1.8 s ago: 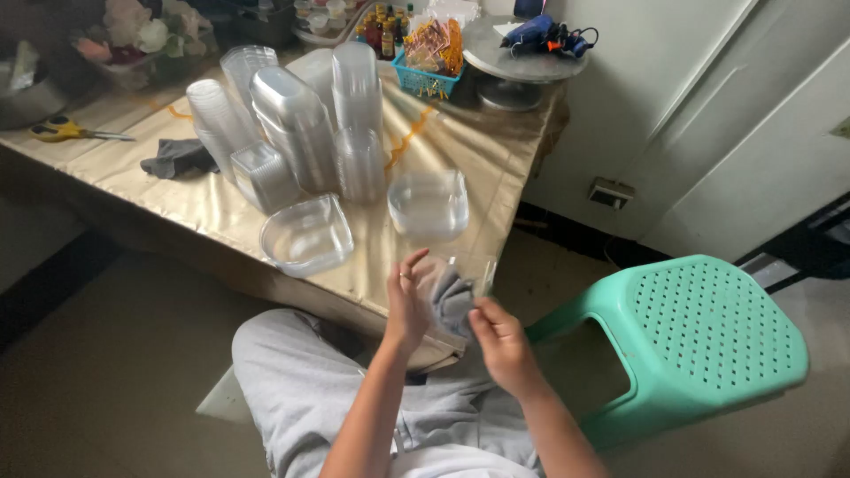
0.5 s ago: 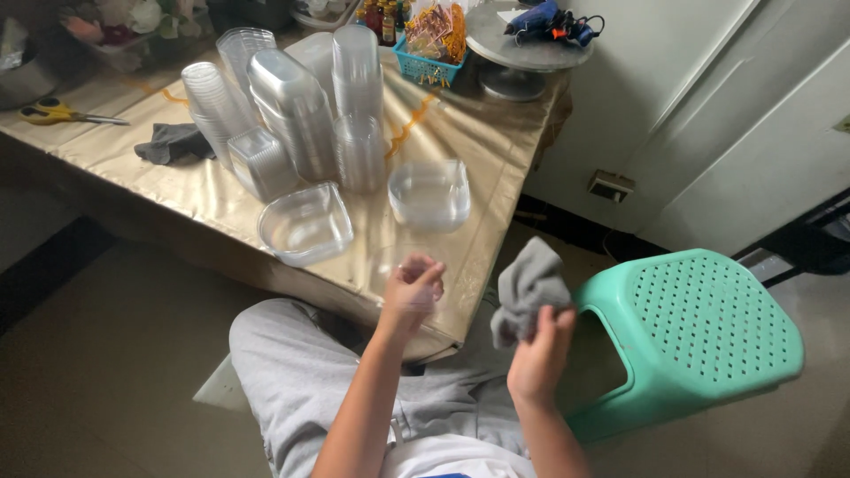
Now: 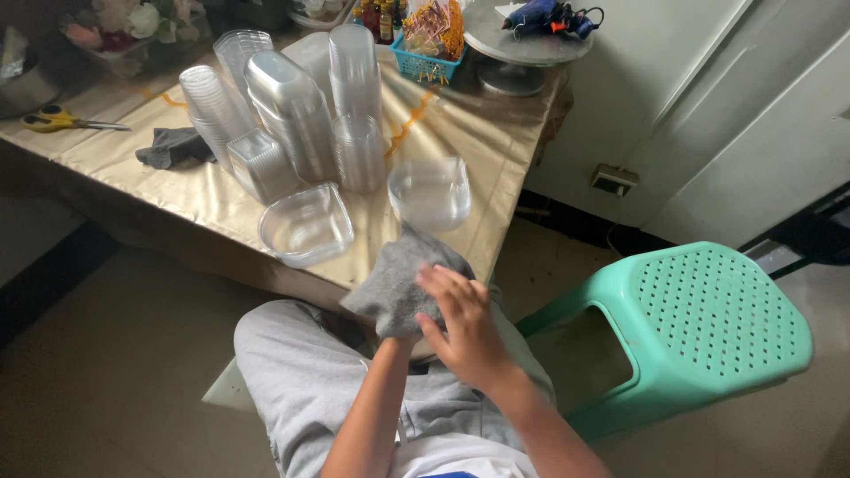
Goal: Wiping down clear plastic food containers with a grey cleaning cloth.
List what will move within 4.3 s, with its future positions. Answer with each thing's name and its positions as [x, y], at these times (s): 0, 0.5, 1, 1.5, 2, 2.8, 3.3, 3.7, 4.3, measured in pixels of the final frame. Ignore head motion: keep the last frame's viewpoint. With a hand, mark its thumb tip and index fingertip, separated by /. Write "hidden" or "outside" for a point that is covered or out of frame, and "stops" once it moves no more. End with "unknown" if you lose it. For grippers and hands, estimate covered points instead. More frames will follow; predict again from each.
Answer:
grey cleaning cloth: [402, 283] [416, 275] [431, 277] [401, 290] [403, 275] [419, 284] [403, 281] [421, 280] [425, 291]
left hand: [435, 285]/[435, 267] [440, 284]/[438, 251] [440, 280]/[443, 257] [414, 281]/[427, 263] [404, 277]/[409, 250] [384, 249]/[423, 249] [384, 268]/[415, 252] [399, 270]/[414, 249] [408, 252]/[446, 257]
right hand: [419, 319]/[418, 279] [413, 293]/[420, 252] [440, 268]/[435, 249] [403, 328]/[425, 270] [386, 307]/[381, 268] [434, 283]/[438, 256] [374, 311]/[374, 272] [388, 293]/[390, 261] [426, 321]/[430, 285]

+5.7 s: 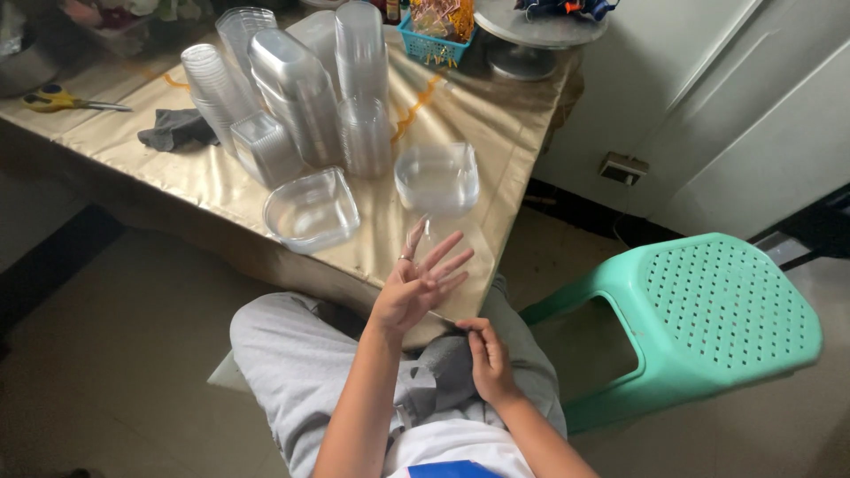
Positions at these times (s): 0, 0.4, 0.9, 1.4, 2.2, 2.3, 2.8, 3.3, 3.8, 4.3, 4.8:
clear plastic food container: [433, 264] [443, 262] [460, 262] [458, 253] [458, 160] [442, 160] [442, 170] [442, 176] [443, 180] stops
left hand: [433, 288]/[426, 219] [430, 291]/[426, 223] [423, 265]/[420, 232] [441, 270]/[431, 247] [466, 122]/[456, 116] [464, 137]/[454, 120] [477, 173]/[456, 188] [478, 181]/[454, 197] [480, 208]/[455, 204] [449, 230]/[452, 213] [453, 241]/[445, 217]

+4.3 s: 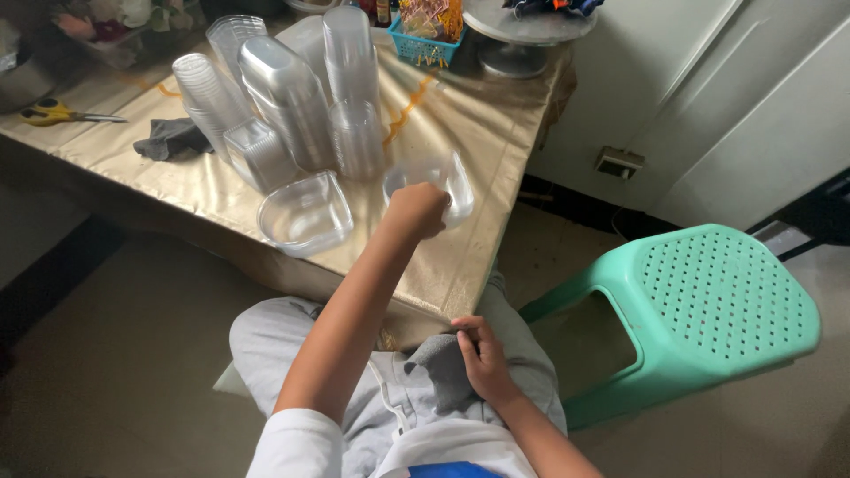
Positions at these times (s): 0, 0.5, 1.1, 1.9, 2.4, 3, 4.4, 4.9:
short stack of clear plastic containers: [428, 190] [431, 189] [458, 204] [431, 191] stops
left hand: [438, 231]/[441, 213] [442, 242]/[434, 218] [467, 202]/[455, 202] [450, 220]/[445, 223] [447, 229]/[447, 225] [446, 221]/[445, 220] [446, 242]/[438, 221] [447, 242]/[439, 221]

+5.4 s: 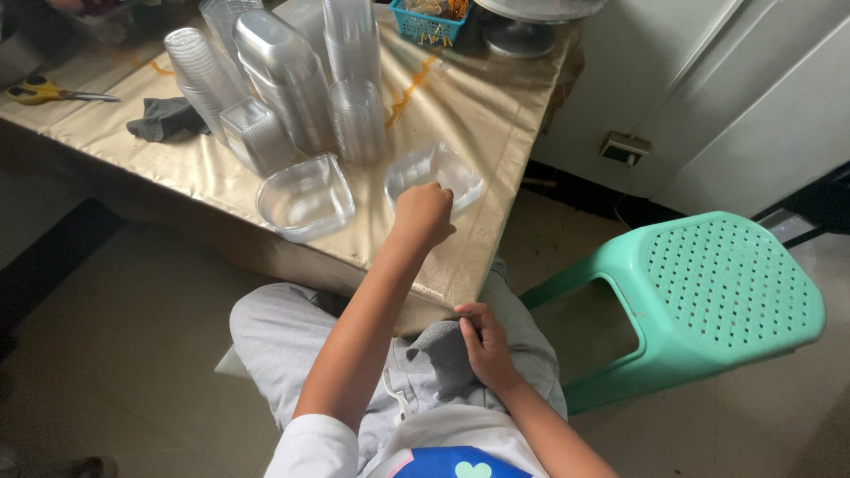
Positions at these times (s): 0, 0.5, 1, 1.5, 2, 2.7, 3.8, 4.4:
left hand: [449, 230]/[442, 207] [474, 225]/[445, 212] [473, 178]/[440, 210] [477, 190]/[440, 217] [478, 191]/[440, 219] [461, 228]/[457, 218] [313, 235]/[313, 216] [314, 227]/[319, 222]

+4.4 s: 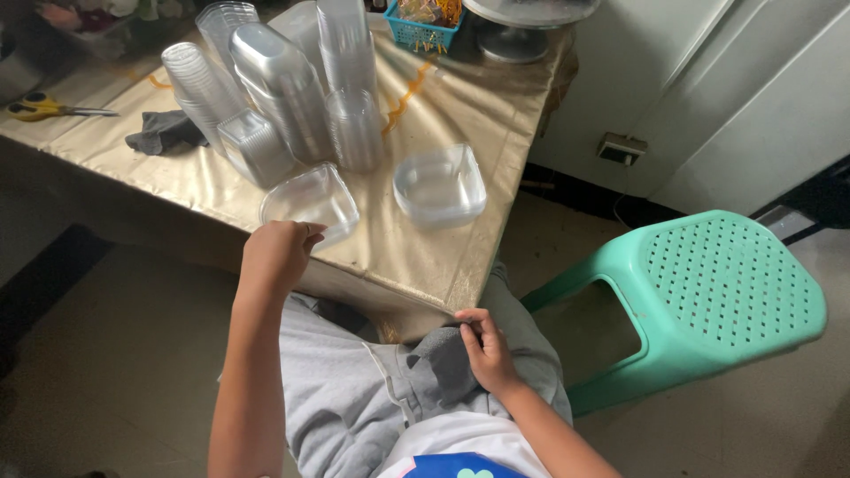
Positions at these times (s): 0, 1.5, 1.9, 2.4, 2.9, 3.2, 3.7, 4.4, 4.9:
grey cleaning cloth: [444, 361] [444, 361] [444, 361] [533, 285] [449, 241] [465, 249] [451, 251] [455, 237] [465, 239]
short stack of clear plastic containers: [440, 186] [440, 186] [432, 166] [427, 161] stops
clear plastic food container: [309, 204] [449, 254] [443, 234] [440, 255] [437, 261] [446, 265] stops
left hand: [318, 234]/[323, 229] [446, 288]/[448, 285] [440, 256]/[443, 258] [450, 293]/[384, 220] [441, 280]/[379, 212] [439, 290]/[392, 219] [437, 289]/[389, 219] [446, 299]/[403, 223] [449, 302]/[393, 224]
right hand: [463, 327]/[459, 318] [463, 326]/[460, 317] [461, 329]/[458, 320] [575, 307]/[601, 273] [438, 262]/[446, 222] [396, 287]/[425, 247] [405, 296]/[427, 288] [393, 279]/[433, 288] [397, 254]/[436, 262]

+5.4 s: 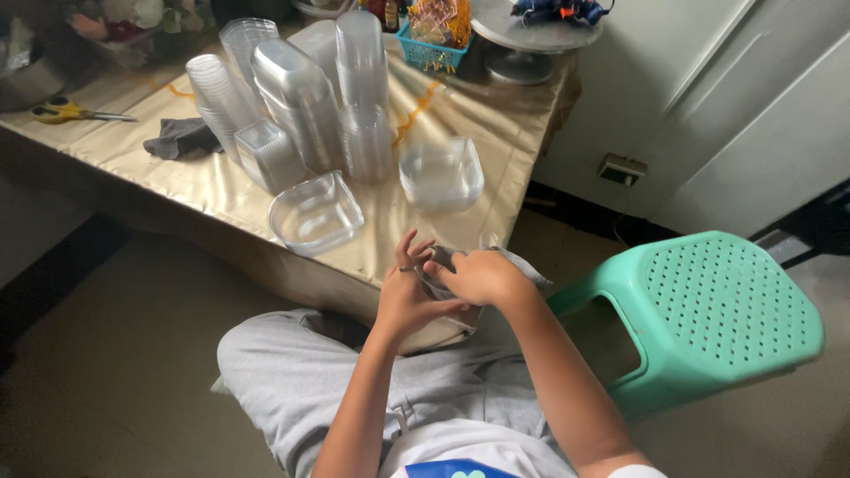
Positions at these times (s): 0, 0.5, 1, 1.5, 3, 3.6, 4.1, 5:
grey cleaning cloth: [478, 266] [453, 261] [454, 258] [478, 245] [478, 251] [464, 254] [452, 257] [452, 252]
left hand: [465, 307]/[410, 227] [458, 307]/[440, 261] [462, 311]/[415, 229] [468, 309]/[415, 228] [466, 308]/[417, 227] [464, 306]/[414, 226] [462, 302]/[418, 226] [461, 306]/[408, 228]
right hand: [429, 267]/[467, 273] [427, 273]/[436, 287] [429, 252]/[426, 258] [430, 258]/[458, 245] [426, 261]/[466, 254] [423, 275]/[469, 288] [407, 277]/[442, 294] [393, 274]/[432, 280]

